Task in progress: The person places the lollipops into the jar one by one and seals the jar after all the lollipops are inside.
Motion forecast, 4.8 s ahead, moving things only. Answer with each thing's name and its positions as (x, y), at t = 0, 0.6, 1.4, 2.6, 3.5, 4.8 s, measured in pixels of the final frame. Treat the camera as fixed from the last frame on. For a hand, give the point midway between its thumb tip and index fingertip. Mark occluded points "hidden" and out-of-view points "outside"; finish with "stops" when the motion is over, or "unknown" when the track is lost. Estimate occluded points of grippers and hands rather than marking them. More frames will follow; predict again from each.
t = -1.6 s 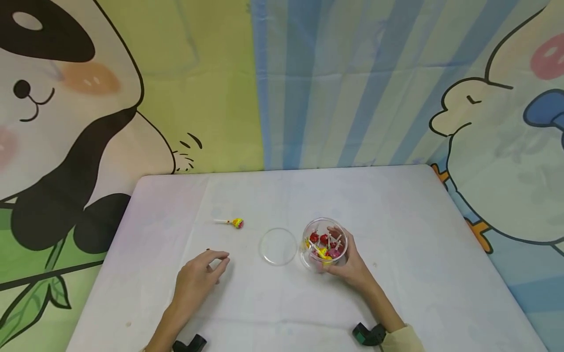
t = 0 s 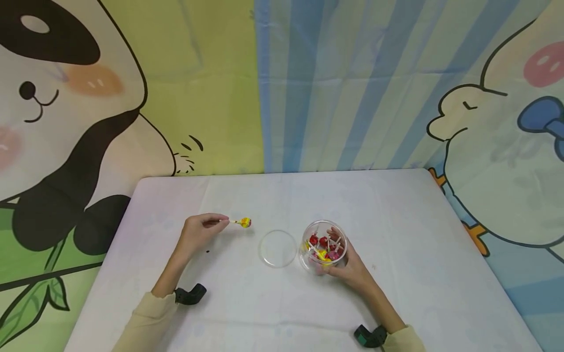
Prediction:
yellow lollipop: (243, 223) (297, 231) (319, 244) stops
clear round jar lid: (278, 248) (278, 248) hidden (278, 248) (266, 234) (327, 241)
left hand: (225, 222) (274, 229) (319, 237) (273, 242) (265, 236) (320, 239)

